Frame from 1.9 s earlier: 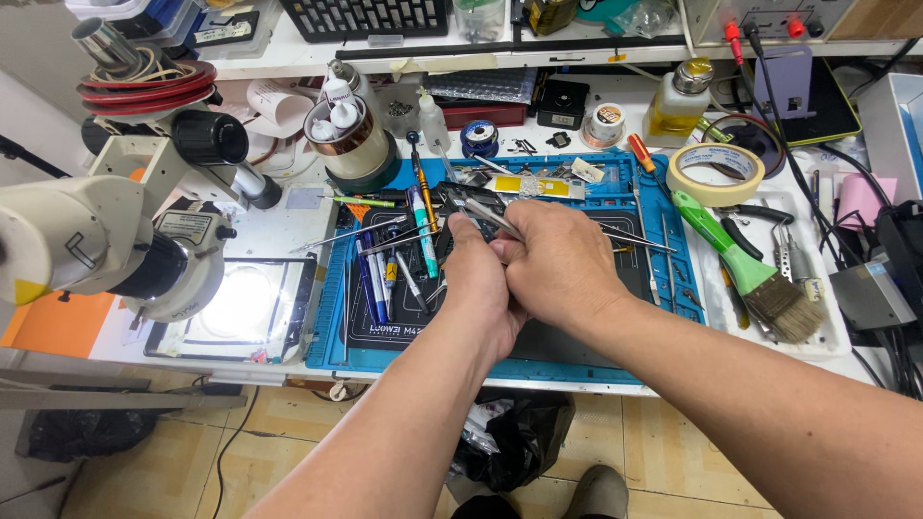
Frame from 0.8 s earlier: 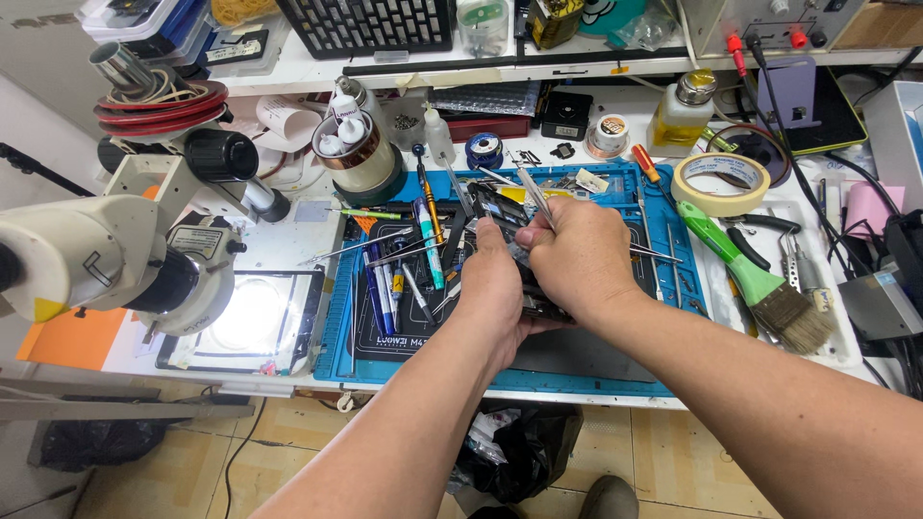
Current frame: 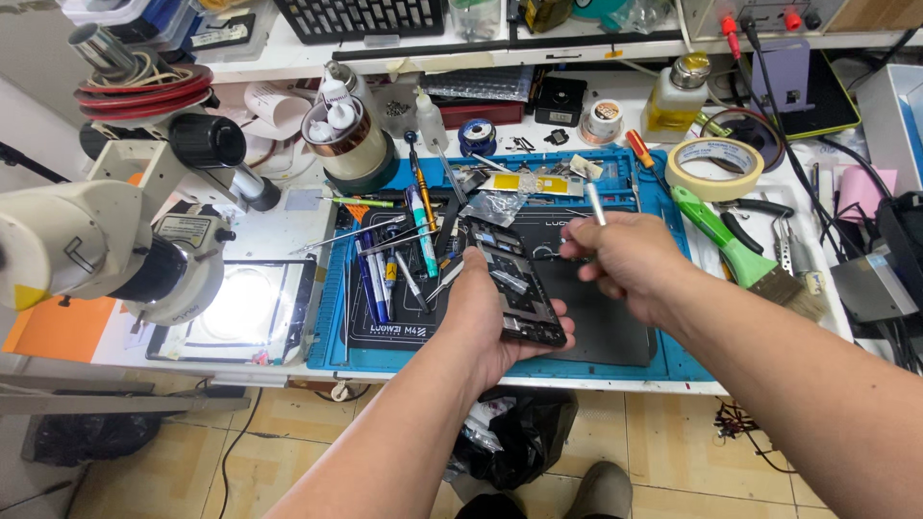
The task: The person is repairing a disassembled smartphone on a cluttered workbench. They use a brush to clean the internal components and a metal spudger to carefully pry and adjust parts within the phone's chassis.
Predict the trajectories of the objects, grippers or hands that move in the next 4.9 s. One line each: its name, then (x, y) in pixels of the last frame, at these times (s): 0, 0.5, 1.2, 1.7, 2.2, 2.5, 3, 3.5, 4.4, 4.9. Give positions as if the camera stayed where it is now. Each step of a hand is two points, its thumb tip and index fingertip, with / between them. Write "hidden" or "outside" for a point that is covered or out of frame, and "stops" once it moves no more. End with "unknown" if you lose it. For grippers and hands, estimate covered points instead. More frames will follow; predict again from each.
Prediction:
black smartphone chassis: (511, 283) (501, 287) (504, 271) (511, 255) (518, 276) (525, 283) (539, 286) (529, 286) (556, 271) (532, 273)
silver metal blade tool: (596, 209) (678, 224) (651, 267) stops
clear plastic film: (508, 280) (508, 280) (503, 278) (510, 254) (512, 257) (520, 255) (532, 254) (532, 242) (538, 213) (630, 220)
left hand: (470, 252)/(530, 281) (457, 257)/(523, 275) (452, 246)/(527, 258) (478, 217)/(531, 232) (487, 227)/(551, 248) (504, 223)/(560, 253) (541, 284)/(569, 296) (537, 287)/(560, 303) (568, 273)/(593, 276) (540, 265)/(566, 294)
right hand: (578, 229)/(570, 239) (692, 253)/(688, 214) (502, 300)/(512, 281) (516, 255)/(532, 253) (515, 254)/(530, 250) (530, 243)/(540, 241) (539, 237)/(551, 238) (545, 218)/(549, 224) (546, 210)/(558, 214) (632, 199)/(631, 181)

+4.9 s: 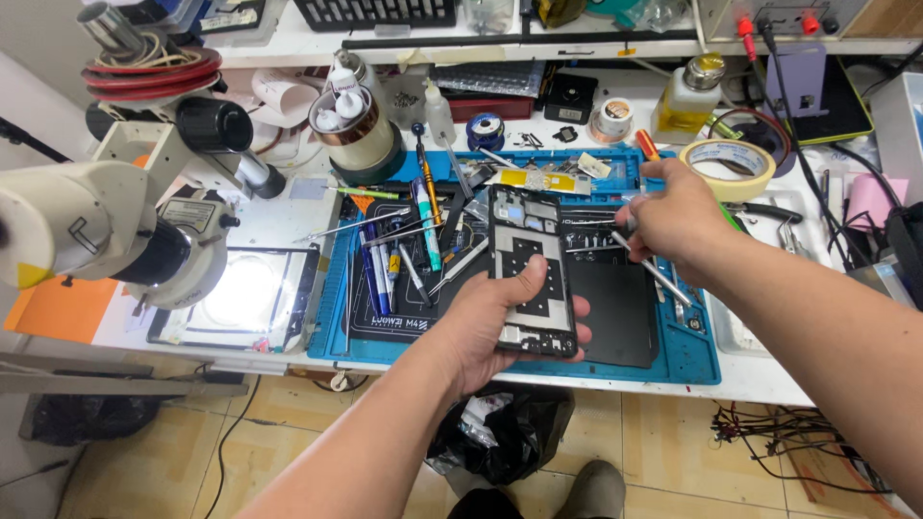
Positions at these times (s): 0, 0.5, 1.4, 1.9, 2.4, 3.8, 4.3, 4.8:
black smartphone chassis: (531, 270) (505, 239) (430, 217) (426, 224) (443, 211) (463, 198) (476, 200) (412, 222)
clear plastic film: (630, 219) (609, 243) (562, 295) hidden hidden hidden (536, 256) (552, 338)
left hand: (539, 262)/(564, 293) (533, 291)/(539, 261) (424, 215)/(447, 230) (416, 224)/(443, 237) (432, 210)/(456, 226) (453, 195)/(476, 213) (466, 196)/(487, 219) (405, 225)/(432, 239)
right hand: (633, 198)/(632, 180) (613, 210)/(626, 258) (548, 303)/(542, 316) (503, 279)/(522, 307) (535, 218)/(544, 260) (529, 223)/(538, 260) (550, 259)/(540, 270) (551, 349)/(545, 334)

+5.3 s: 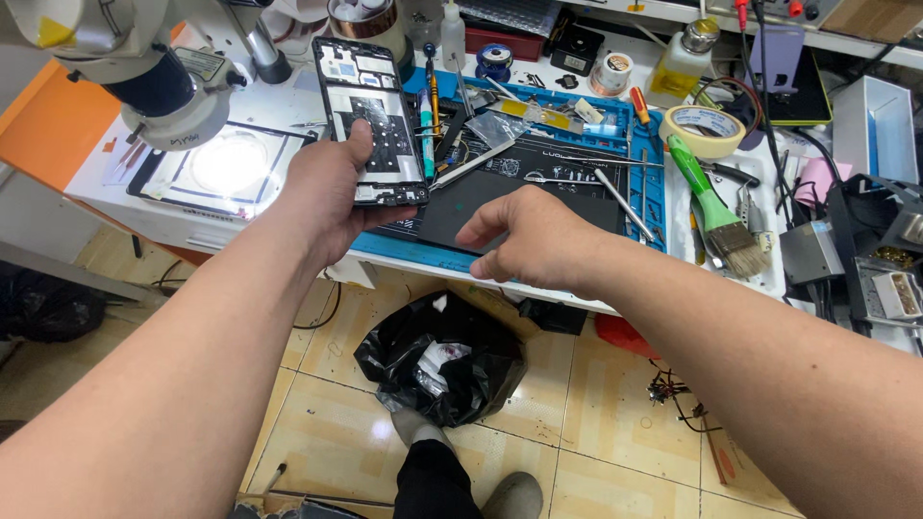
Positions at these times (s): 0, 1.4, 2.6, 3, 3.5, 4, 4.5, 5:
black smartphone chassis: (371, 123) (516, 184) (484, 155) (493, 124) (480, 145) (489, 167) (487, 172) (486, 182)
thin metal-handled brush: hidden hidden hidden (655, 118) (634, 155) (660, 154) (698, 132) (594, 182)
left hand: (362, 123)/(389, 140) (501, 169)/(514, 194) (484, 160)/(491, 165) (468, 123)/(492, 123) (467, 148)/(482, 145) (479, 168)/(491, 164) (477, 176)/(490, 170) (476, 190)/(487, 188)
right hand: (477, 276)/(463, 247) (526, 193)/(525, 211) (649, 182)/(680, 206) (646, 133)/(639, 146) (638, 157)/(618, 163) (639, 165)/(639, 176) (652, 160)/(657, 164) (627, 197)/(627, 179)

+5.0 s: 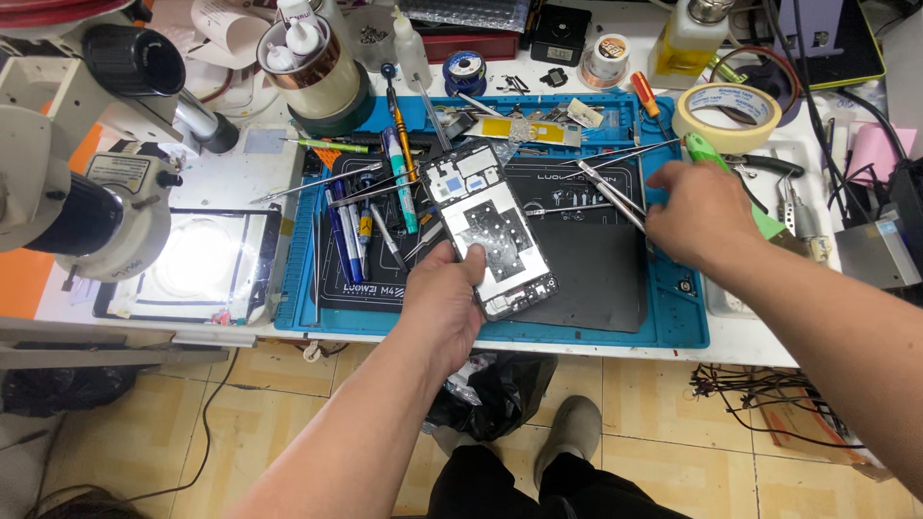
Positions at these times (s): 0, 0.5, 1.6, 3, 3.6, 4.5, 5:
black smartphone chassis: (489, 231) (507, 193) (488, 186) (523, 255) (515, 270) (526, 282) (526, 282)
thin metal-handled brush: (611, 190) hidden hidden (664, 240) stops
translucent adhesive strip: hidden hidden (546, 188) (629, 193) (678, 217) (655, 163) (549, 199)
left hand: (479, 245)/(490, 235) (503, 242)/(504, 231) (470, 218)/(485, 183) (494, 290)/(512, 253) (512, 279)/(502, 250) (678, 174)/(664, 166) (522, 139)/(547, 165)
right hand: (654, 207)/(651, 183) (520, 201)/(529, 147) (559, 177)/(561, 184) (640, 175)/(626, 143) (650, 108)/(658, 150) (658, 72)/(599, 113) (553, 152)/(515, 143)

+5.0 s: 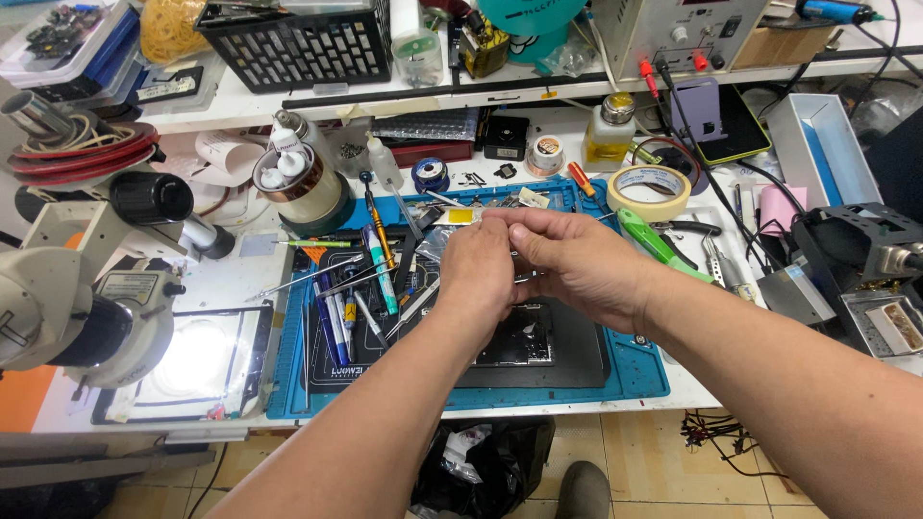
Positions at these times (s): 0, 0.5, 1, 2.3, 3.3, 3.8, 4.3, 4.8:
translucent adhesive strip: (519, 267) (514, 250) (541, 238) hidden (427, 266) hidden hidden hidden
left hand: (491, 219)/(516, 238) (487, 215)/(529, 264) (496, 248)/(519, 263) (511, 232)/(529, 245) (420, 269)/(421, 253) (358, 318)/(359, 303) (363, 311)/(366, 293) (406, 327)/(403, 308)
right hand: (515, 229)/(485, 224) (512, 259)/(513, 249) (541, 229)/(534, 232) (537, 226)/(518, 217) (439, 288)/(439, 286) (459, 416)/(444, 401) (451, 378)/(435, 374) (554, 278)/(558, 287)

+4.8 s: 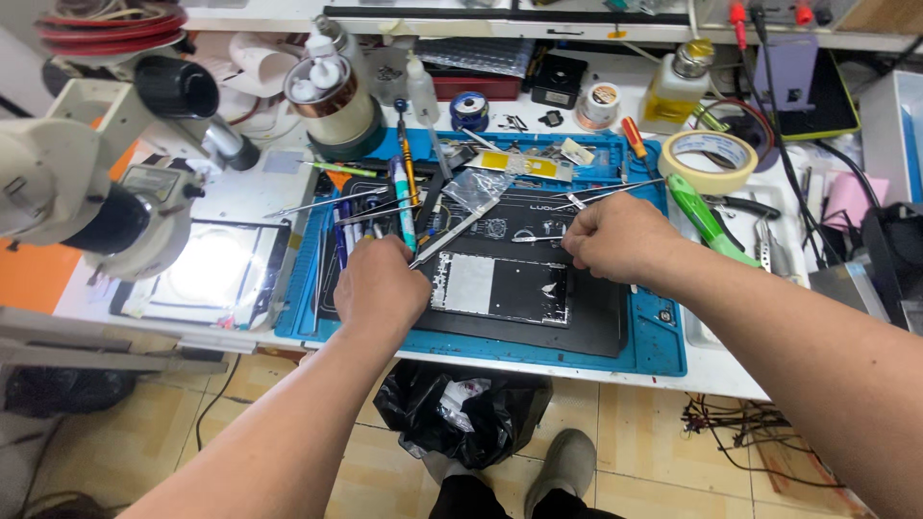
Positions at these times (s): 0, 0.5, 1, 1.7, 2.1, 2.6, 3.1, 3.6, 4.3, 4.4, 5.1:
black smartphone chassis: (499, 288) (499, 288) (499, 288) (513, 281) (522, 246) (464, 194) (452, 218) (482, 243) (452, 276) (451, 283) (485, 287)
silver metal blade tool: (594, 283) (594, 283) (601, 250) (606, 222) (601, 205) (588, 221) (553, 264) (556, 271) (559, 278) (560, 274) (619, 253)
left hand: (408, 277)/(407, 257) (404, 269)/(402, 266) (430, 248)/(433, 244) (492, 328)/(493, 250) (502, 249)/(501, 234) (465, 193)/(488, 189) (413, 152)/(498, 195) (449, 177)/(528, 214) (461, 260)/(477, 267) (462, 270)/(472, 271) (492, 272)/(490, 279)
right hand: (567, 246)/(570, 255) (585, 255)/(582, 262) (513, 259)/(505, 210) (620, 245)/(628, 259) (611, 225)/(616, 248) (585, 241)/(592, 238) (546, 282)/(548, 269) (505, 211)/(515, 232) (582, 294)/(581, 280) (587, 286)/(587, 277) (631, 244)/(627, 246)

